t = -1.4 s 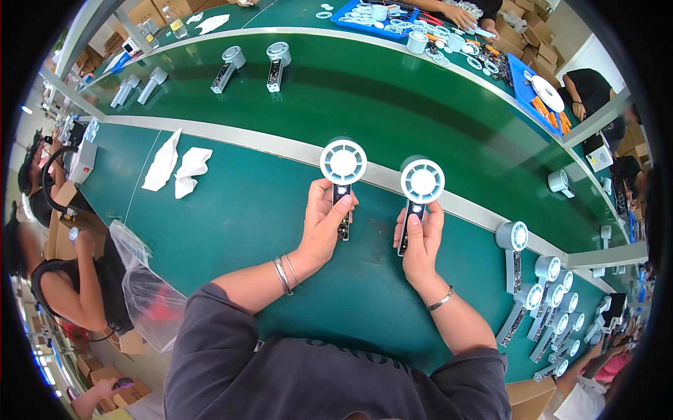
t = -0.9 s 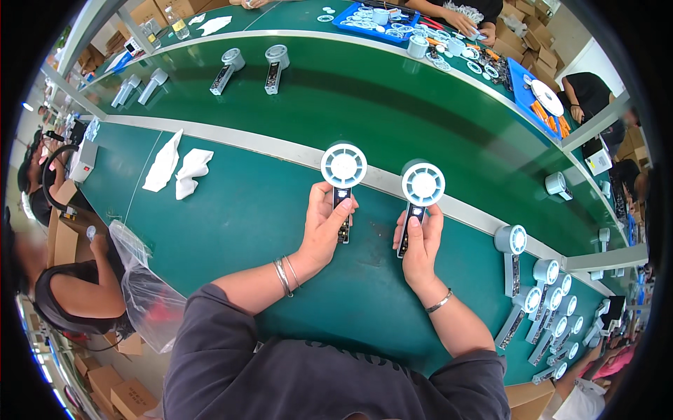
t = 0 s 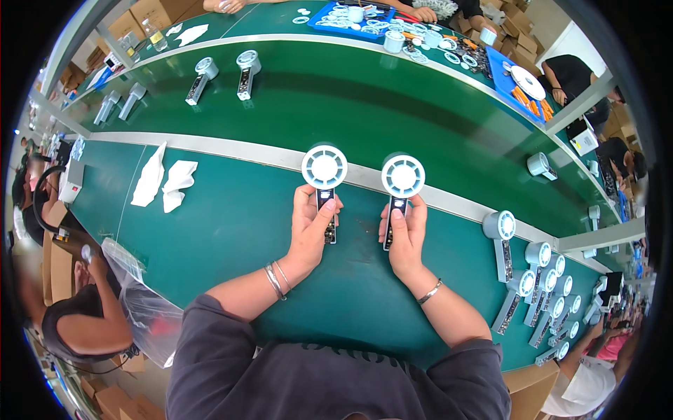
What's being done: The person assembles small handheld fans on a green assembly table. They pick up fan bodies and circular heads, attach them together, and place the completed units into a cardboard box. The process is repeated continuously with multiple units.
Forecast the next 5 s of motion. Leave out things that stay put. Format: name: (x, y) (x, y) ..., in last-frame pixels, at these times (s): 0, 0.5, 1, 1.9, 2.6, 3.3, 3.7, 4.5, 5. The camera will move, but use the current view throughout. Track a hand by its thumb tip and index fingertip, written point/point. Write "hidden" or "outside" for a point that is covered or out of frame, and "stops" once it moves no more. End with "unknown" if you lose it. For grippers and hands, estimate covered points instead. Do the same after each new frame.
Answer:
light blue handheld fan: (326, 192) (320, 191) (221, 187) (229, 194) stops
light blue handheld fan: (399, 201) (380, 198) (263, 183) (273, 195) stops
light blue handheld fan: (502, 243) (502, 243) (502, 243) (432, 240) (385, 203) (375, 191) (375, 193) (359, 199) (359, 203)
light blue handheld fan: (514, 297) (514, 297) (514, 297) (514, 297) (528, 258) (411, 212) stops
left hand: (331, 202)/(325, 189) (324, 201)/(319, 189) (230, 194)/(229, 192) (435, 252)/(438, 248) (385, 214)/(391, 217) (377, 208)/(379, 201) (379, 211)/(380, 201) (365, 212)/(367, 202) (366, 214)/(369, 203)
right hand: (395, 211)/(404, 190) (377, 209)/(385, 193) (263, 204)/(276, 194) (429, 260)/(440, 258) (500, 279)/(506, 271) (419, 216)/(411, 210) (416, 221)/(408, 212) (406, 226)/(403, 213) (405, 227)/(404, 211)

